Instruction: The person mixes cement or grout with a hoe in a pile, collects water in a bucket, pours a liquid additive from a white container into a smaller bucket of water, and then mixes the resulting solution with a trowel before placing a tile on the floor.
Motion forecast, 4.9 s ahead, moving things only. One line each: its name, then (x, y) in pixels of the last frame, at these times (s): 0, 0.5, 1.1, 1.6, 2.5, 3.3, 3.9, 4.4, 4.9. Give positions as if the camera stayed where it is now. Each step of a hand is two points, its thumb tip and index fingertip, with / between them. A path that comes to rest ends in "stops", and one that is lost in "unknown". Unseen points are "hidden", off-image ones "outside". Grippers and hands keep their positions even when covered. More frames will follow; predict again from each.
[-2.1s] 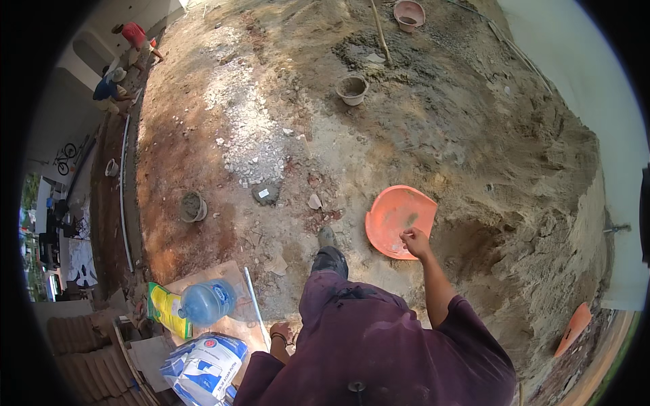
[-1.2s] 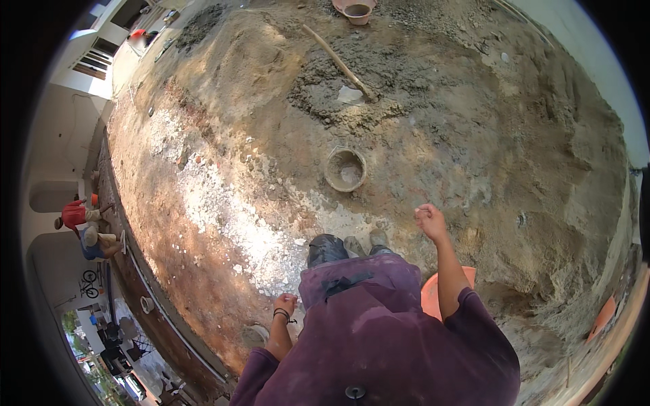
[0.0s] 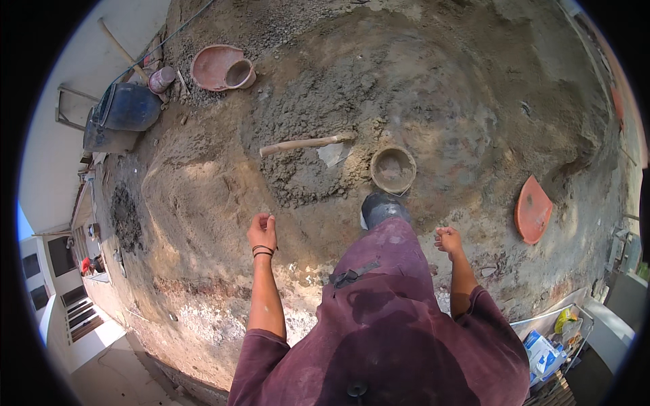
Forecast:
wooden-handled hoe: (310, 143) (309, 150) (306, 159) (315, 156) (350, 126) (365, 122) (342, 164) (299, 182) (331, 198)
pale cement-crusted bucket: (393, 170) (393, 170) (393, 170) (401, 185) (391, 178) stops
left hand: (272, 216)/(268, 217) (277, 167)/(271, 148) (255, 180)/(254, 169) (262, 180)/(257, 177) (298, 151)/(295, 147) (314, 151)/(313, 151) (263, 200)/(265, 197) (252, 188)/(247, 186) (288, 201)/(286, 199)
right hand: (437, 227)/(438, 231) (359, 168)/(360, 172) (384, 170)/(395, 164) (378, 201)/(383, 197) (334, 94)/(337, 99) (345, 94)/(346, 96) (314, 146)/(318, 148) (295, 164)/(294, 165) (330, 170)/(333, 173)

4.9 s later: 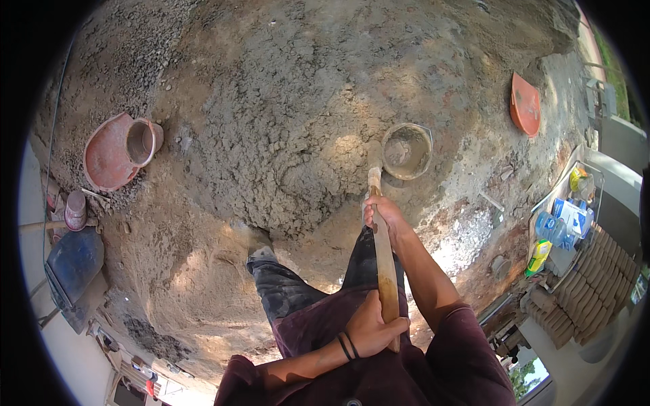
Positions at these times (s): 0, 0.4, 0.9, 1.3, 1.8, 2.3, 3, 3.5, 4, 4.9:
wooden-handled hoe: (381, 228) (385, 221) (380, 156) (293, 217) (392, 213) (389, 221) (317, 173) (312, 163) (315, 170) hidden
pale cement-crusted bucket: (406, 151) (406, 151) (406, 151) (406, 151) (406, 151) (406, 151) (406, 151) (412, 151) (437, 208) (281, 334)
left hand: (406, 319)/(386, 306) (331, 283)/(329, 272) (339, 233)/(332, 230) (308, 286)/(299, 288) (386, 321)/(369, 303) (314, 273)/(310, 263) (298, 269)/(282, 253) (290, 255)/(269, 248) (275, 224)/(266, 215) (375, 208)/(373, 195)
right hand: (365, 200)/(370, 203) (392, 199)/(392, 202) (383, 134)/(383, 137) (289, 200)/(290, 202) (384, 189)/(386, 192) (396, 200)/(403, 202) (334, 167)/(340, 158) (418, 146)/(417, 141) (425, 220)/(425, 218) (287, 337)/(278, 337)

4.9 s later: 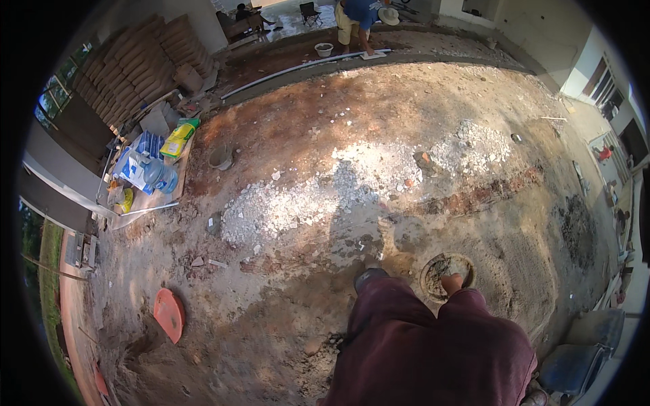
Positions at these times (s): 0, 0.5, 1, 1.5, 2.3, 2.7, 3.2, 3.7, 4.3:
pale cement-crusted bucket: (448, 276) (446, 331) (407, 317) (410, 317) (437, 291) (456, 218) (421, 174) (390, 141) (353, 115)
left hand: (315, 382)/(313, 391) (287, 301)/(273, 309) (322, 199)/(313, 198) (311, 238)/(299, 239) (314, 225)/(306, 231) (326, 197)/(320, 203) (312, 127)/(307, 132) (304, 150)/(298, 157) (279, 141)/(276, 144)
right hand: (444, 277)/(452, 276) (446, 341)/(452, 338) (409, 330)/(406, 331) (414, 324)/(408, 325) (431, 294)/(434, 299) (462, 220)/(464, 224) (438, 147)/(440, 152) (394, 139)/(393, 143) (347, 117)/(351, 119)

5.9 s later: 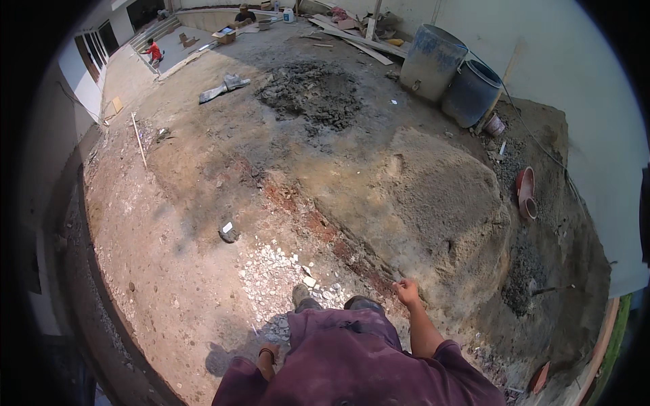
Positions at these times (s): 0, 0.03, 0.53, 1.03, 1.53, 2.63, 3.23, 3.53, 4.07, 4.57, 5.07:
left hand: (274, 353)/(269, 350) (270, 348)/(266, 344) (285, 178)/(281, 182) (309, 122)/(306, 125) (394, 46)/(391, 47) (433, 61)/(431, 63) (435, 53)/(433, 55) (411, 23)/(412, 24) (326, 17)/(325, 20) (284, 34)/(282, 36) (260, 26)/(260, 27)
right hand: (387, 286)/(390, 288) (388, 288)/(391, 290) (396, 228)/(396, 232) (404, 77)/(405, 80) (438, 52)/(440, 55) (429, 51)/(429, 53) (437, 48)/(437, 49) (434, 63)/(436, 64) (413, 28)/(414, 30) (351, 5)/(351, 7) (317, 13)/(321, 15)

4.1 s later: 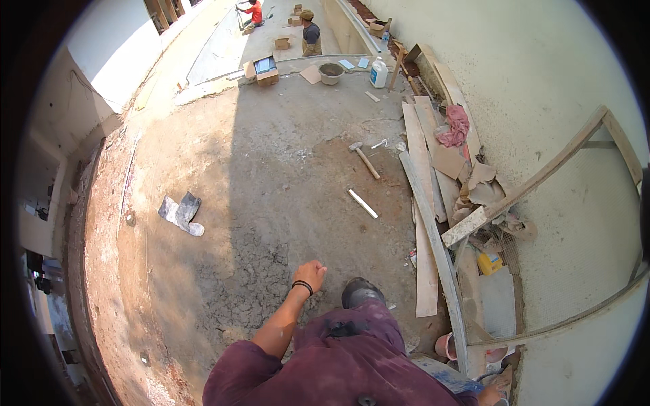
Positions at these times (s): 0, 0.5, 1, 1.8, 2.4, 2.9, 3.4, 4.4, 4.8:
gray bucket with wire handle: (331, 73) (331, 73) (331, 73) (331, 73) (330, 58) (320, 63) (270, 144) outside outside
left hand: (324, 266)/(320, 270) (246, 222)/(242, 225) (263, 126)/(262, 130) (308, 77)/(307, 82) (366, 83)/(370, 90) (383, 104)/(386, 106) (383, 146)/(386, 146) (462, 351)/(462, 349) outside/(492, 402)
right hand: (492, 378)/(487, 382) (477, 188)/(472, 194) (398, 145)/(404, 153) (341, 68)/(342, 67) (331, 59)/(335, 59) (313, 57)/(316, 59) (265, 145)/(269, 139) outside outside

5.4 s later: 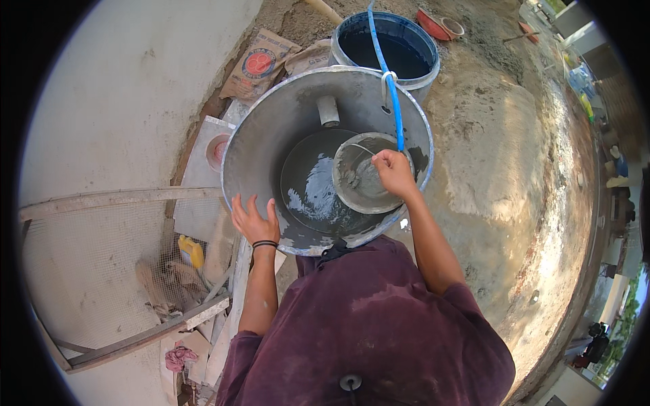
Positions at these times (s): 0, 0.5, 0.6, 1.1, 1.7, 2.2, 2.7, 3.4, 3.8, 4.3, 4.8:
gray bucket with wire handle: (371, 174) (368, 171) (369, 169) (371, 163) (372, 164) (371, 169) (371, 168) (373, 168) (367, 171) (381, 168) (388, 178)
left hand: (271, 203)/(254, 196) (270, 204)/(256, 200) (270, 205)/(256, 201) (268, 205)/(255, 202) (268, 205)/(256, 202) (268, 206)/(256, 203) (267, 205)/(256, 203) (268, 206)/(257, 203) (265, 208)/(255, 206) (262, 209)/(253, 208) (258, 209)/(253, 210)
right hand: (375, 158)/(376, 164) (382, 153)/(381, 160) (383, 151)/(380, 158) (389, 140)/(387, 143) (400, 148)/(398, 152) (408, 161)/(407, 163) (409, 161)/(408, 162) (409, 159)/(408, 161) (404, 163)/(404, 163) (393, 163)/(396, 166) (395, 165)/(394, 167)

